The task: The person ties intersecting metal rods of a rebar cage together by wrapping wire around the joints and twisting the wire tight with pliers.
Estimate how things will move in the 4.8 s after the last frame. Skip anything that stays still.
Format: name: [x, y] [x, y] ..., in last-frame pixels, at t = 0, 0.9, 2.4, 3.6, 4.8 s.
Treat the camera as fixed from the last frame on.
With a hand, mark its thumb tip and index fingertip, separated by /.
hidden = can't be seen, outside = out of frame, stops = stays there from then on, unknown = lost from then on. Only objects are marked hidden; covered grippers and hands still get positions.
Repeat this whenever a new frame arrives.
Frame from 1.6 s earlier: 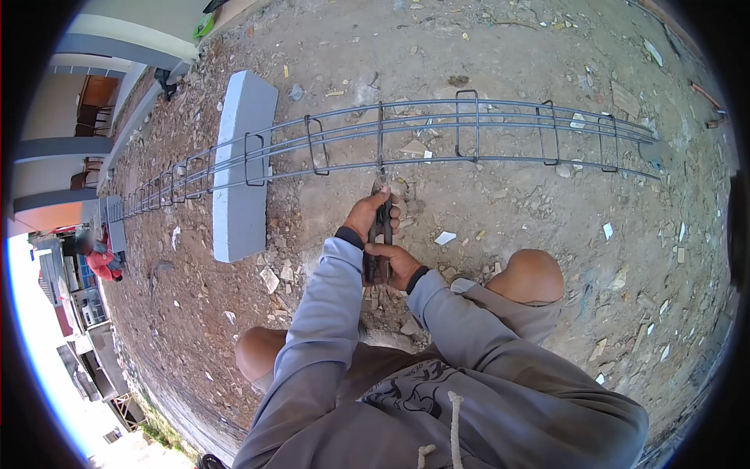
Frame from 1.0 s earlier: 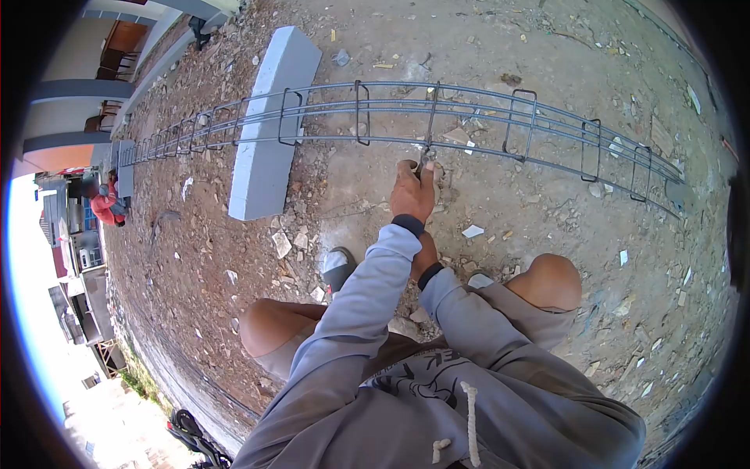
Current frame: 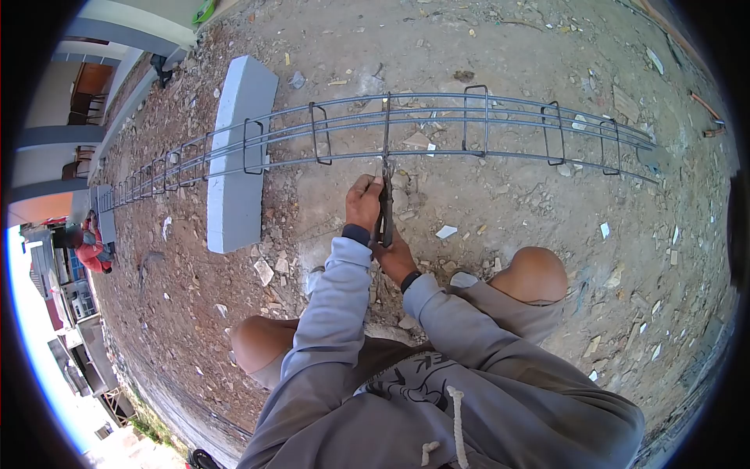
dark metal pliers: [386, 209] [413, 225] [413, 225] [413, 225] hidden
thin tie wire: [377, 179] [348, 198] [302, 163] [295, 163] [304, 170]
left hand: [379, 180]/[384, 188] [343, 184]/[351, 184] [295, 149]/[293, 150] [289, 150]/[291, 159] [298, 170]/[306, 166]
right hand: [368, 241]/[378, 224] [356, 211]/[352, 203] [310, 166]/[305, 164] [296, 173]/[303, 174] [296, 170]/[308, 171]

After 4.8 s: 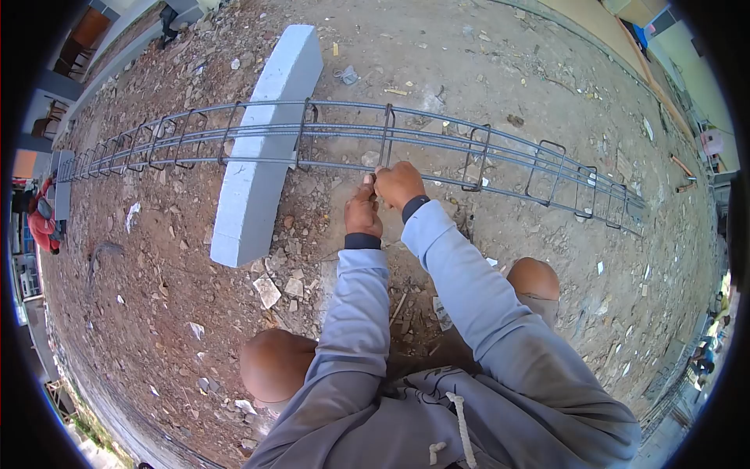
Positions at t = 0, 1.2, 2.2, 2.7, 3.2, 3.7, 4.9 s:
right hand: [371, 177]/[380, 182] [383, 168]/[388, 187] [371, 167]/[386, 142] [368, 166]/[386, 136] [370, 161]/[383, 143] [374, 165]/[378, 162] [382, 169]/[384, 160]

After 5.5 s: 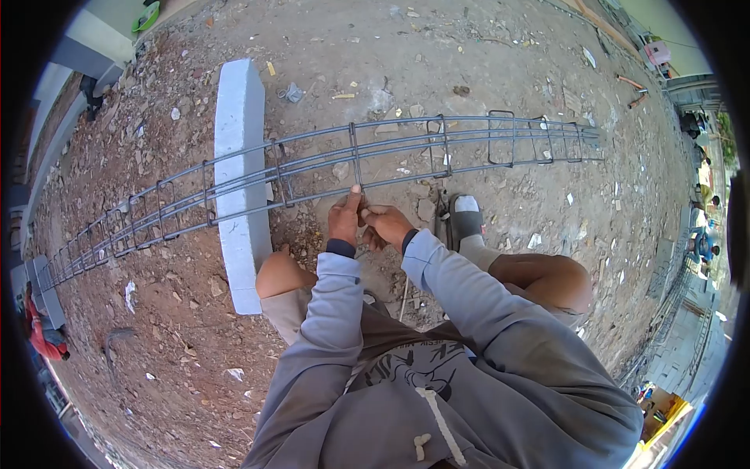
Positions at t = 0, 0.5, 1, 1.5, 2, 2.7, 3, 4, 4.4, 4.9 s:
dark metal pliers: [443, 223] [447, 221] [442, 220] [452, 232] [401, 228] [385, 259] [395, 246] [402, 244] [392, 246] [393, 245]
left hand: [357, 189]/[363, 198] [356, 193]/[368, 193] [358, 194]/[362, 199] [356, 192]/[365, 196] [359, 198]/[364, 199] [375, 199]/[385, 198] [383, 197]/[385, 202] [385, 197]/[392, 207] [381, 202]/[388, 215] [385, 202]/[391, 214]
right hand: [365, 212]/[362, 226] [438, 248]/[455, 245] [433, 238]/[449, 235] [442, 239]/[440, 243] [415, 255]/[408, 219] [387, 260]/[376, 272] [392, 269]/[411, 256] [393, 272]/[419, 243] [389, 264]/[392, 265] [392, 271]/[412, 260]

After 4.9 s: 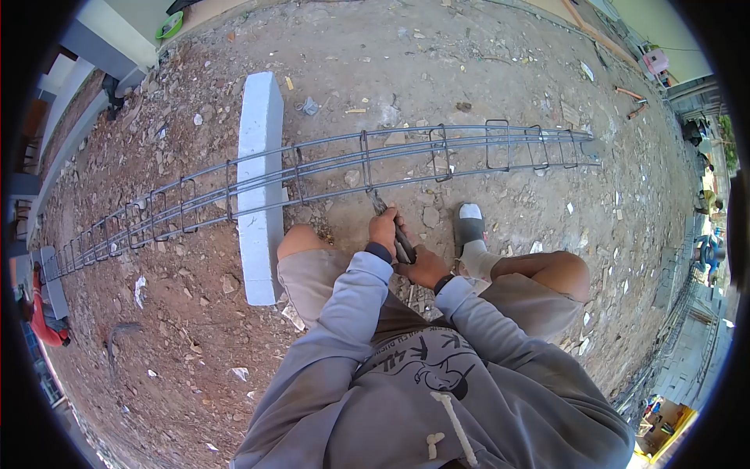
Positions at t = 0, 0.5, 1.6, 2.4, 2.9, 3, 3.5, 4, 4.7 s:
dark metal pliers: [398, 237] [395, 233] [393, 233] [392, 233] [393, 248] [390, 247] [392, 238] [387, 236] [404, 161]
thin tie wire: [377, 204] [377, 206] [377, 207] [375, 204] [377, 204] [376, 204] [369, 207] [366, 209] [333, 213]
left hand: [393, 204]/[398, 214] [395, 202]/[389, 217] [393, 204]/[387, 218] [388, 201]/[391, 218] [386, 204]/[399, 215] [389, 204]/[388, 218] [376, 207]/[374, 215] [367, 209]/[370, 214] [331, 209]/[338, 208]
right hand: [397, 266]/[417, 257] [391, 256]/[396, 260] [387, 260]/[391, 267] [390, 258]/[404, 258] [390, 261]/[386, 271] [387, 269]/[389, 269] [387, 262]/[392, 271] [389, 255]/[386, 250] [397, 191]/[409, 165]

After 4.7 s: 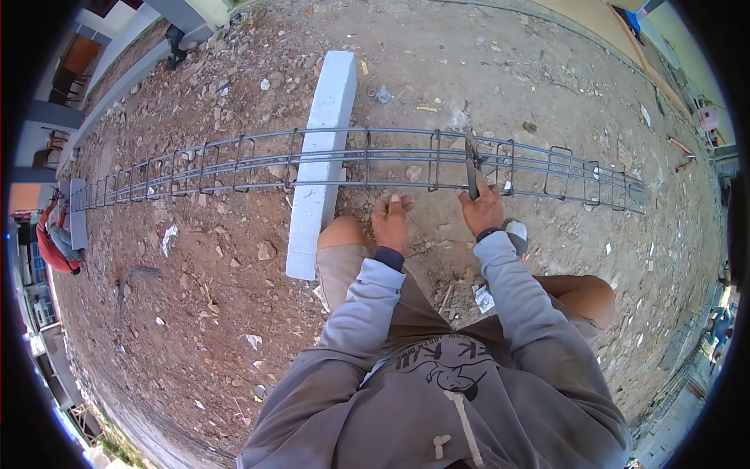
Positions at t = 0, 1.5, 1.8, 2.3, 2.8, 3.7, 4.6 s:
thin tie wire: [395, 203] [381, 206] [352, 233] [373, 228] [365, 208] [361, 207] [374, 195]
left hand: [394, 198]/[400, 199] [362, 189]/[368, 195] [331, 220]/[338, 223] [348, 201]/[355, 200] [340, 177]/[347, 177] [341, 189]/[348, 190] [370, 179]/[359, 180]
right hand: [461, 195]/[478, 172] [400, 216]/[396, 219] [382, 246]/[371, 240] [395, 257]/[397, 255] [381, 229]/[381, 231] [378, 220]/[374, 220] [388, 216]/[383, 213]

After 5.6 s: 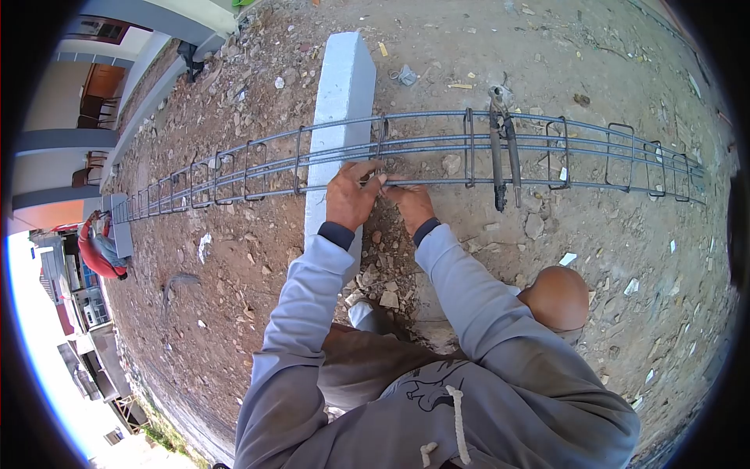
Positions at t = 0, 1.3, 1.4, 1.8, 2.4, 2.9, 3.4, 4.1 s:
left hand: [379, 179]/[376, 165] [366, 194]/[366, 186] [366, 196]/[366, 189] [363, 199]/[372, 190] [386, 196]/[390, 191] [368, 193]/[374, 196] [374, 190]/[376, 189] [357, 179]/[359, 197]
right hand: [386, 186]/[379, 182] [372, 194]/[382, 195] [373, 191]/[382, 195] [371, 190]/[380, 198] [374, 185]/[388, 192] [375, 185]/[388, 194] [372, 183]/[387, 196] [378, 188]/[384, 199]

